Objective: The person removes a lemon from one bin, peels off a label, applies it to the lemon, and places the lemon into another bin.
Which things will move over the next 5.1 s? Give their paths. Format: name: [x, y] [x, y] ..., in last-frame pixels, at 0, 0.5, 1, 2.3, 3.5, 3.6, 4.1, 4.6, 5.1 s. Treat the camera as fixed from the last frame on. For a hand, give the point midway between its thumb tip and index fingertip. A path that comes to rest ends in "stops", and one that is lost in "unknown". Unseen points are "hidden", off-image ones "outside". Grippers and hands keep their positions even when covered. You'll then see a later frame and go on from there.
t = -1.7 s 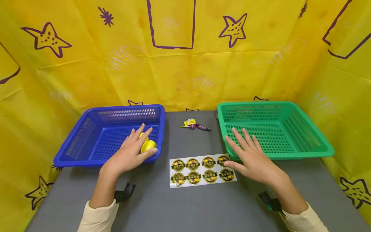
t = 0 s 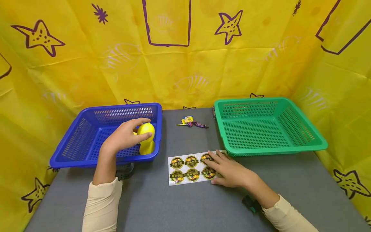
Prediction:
yellow lemon: [146, 133] [186, 140] stops
round black and gold label: [177, 162] [177, 162] [177, 162] [178, 161] [185, 150] [186, 147] [187, 134] stops
left hand: [149, 129] [188, 134] [192, 135] [175, 163] [183, 149] [182, 144] [183, 131] stops

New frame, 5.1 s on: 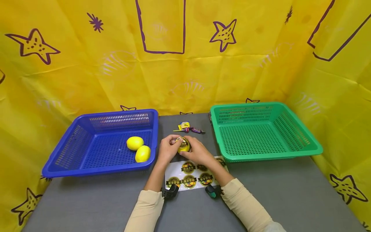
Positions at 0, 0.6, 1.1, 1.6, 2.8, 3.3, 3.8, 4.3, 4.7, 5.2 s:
yellow lemon: [184, 146] [185, 145] [185, 146] [185, 146] [185, 146] [185, 148] [202, 126] [229, 121] [223, 126] [223, 127]
round black and gold label: [183, 142] [185, 143] [185, 143] [186, 145] [187, 143] [187, 145] [206, 123] hidden hidden hidden
left hand: [179, 139] [179, 140] [178, 142] [180, 143] [177, 144] [174, 144] [158, 143] stops
right hand: [179, 145] [182, 148] [183, 146] [186, 142] [183, 138] [180, 143] [197, 122] [224, 117] [220, 122] [221, 126]

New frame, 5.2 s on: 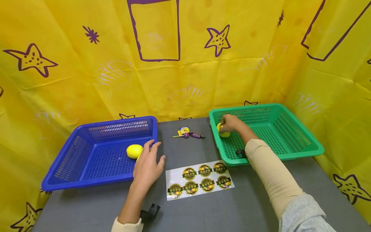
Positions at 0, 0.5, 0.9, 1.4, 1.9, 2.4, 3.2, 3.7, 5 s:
yellow lemon: [135, 151] [135, 151] [135, 151] [135, 151] [137, 149] [137, 153] [136, 137] [174, 145] [195, 152]
left hand: [159, 150] [160, 152] [161, 151] [135, 148] [132, 152] [136, 155] [137, 132] [176, 136] [192, 148]
right hand: [221, 129] [221, 130] [221, 129] [218, 139] [215, 150] stops

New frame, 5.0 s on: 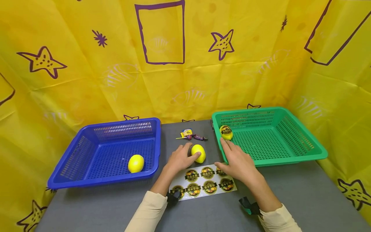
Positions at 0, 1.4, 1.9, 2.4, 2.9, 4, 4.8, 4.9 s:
round black and gold label: [192, 176] [191, 173] [193, 152] [197, 149] [198, 149] [196, 149] stops
left hand: [194, 149] [189, 175] [190, 153] [193, 145] [194, 147] [193, 148] [190, 152] [191, 153]
right hand: [217, 152] [209, 181] [208, 181] [208, 181] [208, 182] [194, 147] [197, 148] [198, 149]

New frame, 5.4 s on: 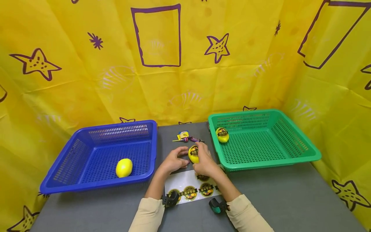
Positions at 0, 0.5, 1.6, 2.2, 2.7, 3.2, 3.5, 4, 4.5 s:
yellow lemon: [195, 154] [194, 154] [236, 133] stops
yellow lemon: [124, 168] [124, 168] [124, 168] [124, 168] [124, 168] [124, 167] [123, 166] [127, 168] [138, 151]
round black and gold label: [195, 151] [194, 152] hidden hidden [235, 130] stops
left hand: [186, 156] [184, 161] [187, 167] [188, 168] [184, 160] unknown
right hand: [194, 154] [189, 153] [232, 132] [231, 131] unknown

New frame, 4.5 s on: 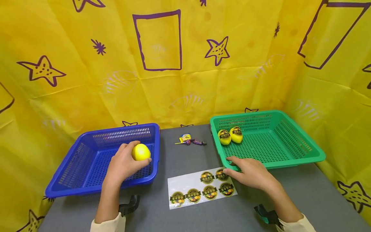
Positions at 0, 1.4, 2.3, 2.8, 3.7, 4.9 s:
yellow lemon: [141, 153] [188, 156] stops
round black and gold label: [207, 177] [207, 177] [207, 177] [209, 177] [209, 176] [188, 151]
left hand: [142, 153] [190, 156] [207, 180] [208, 183] [208, 182] [184, 149]
right hand: [223, 166] [222, 160] [217, 187] [217, 188] [217, 188] [209, 180]

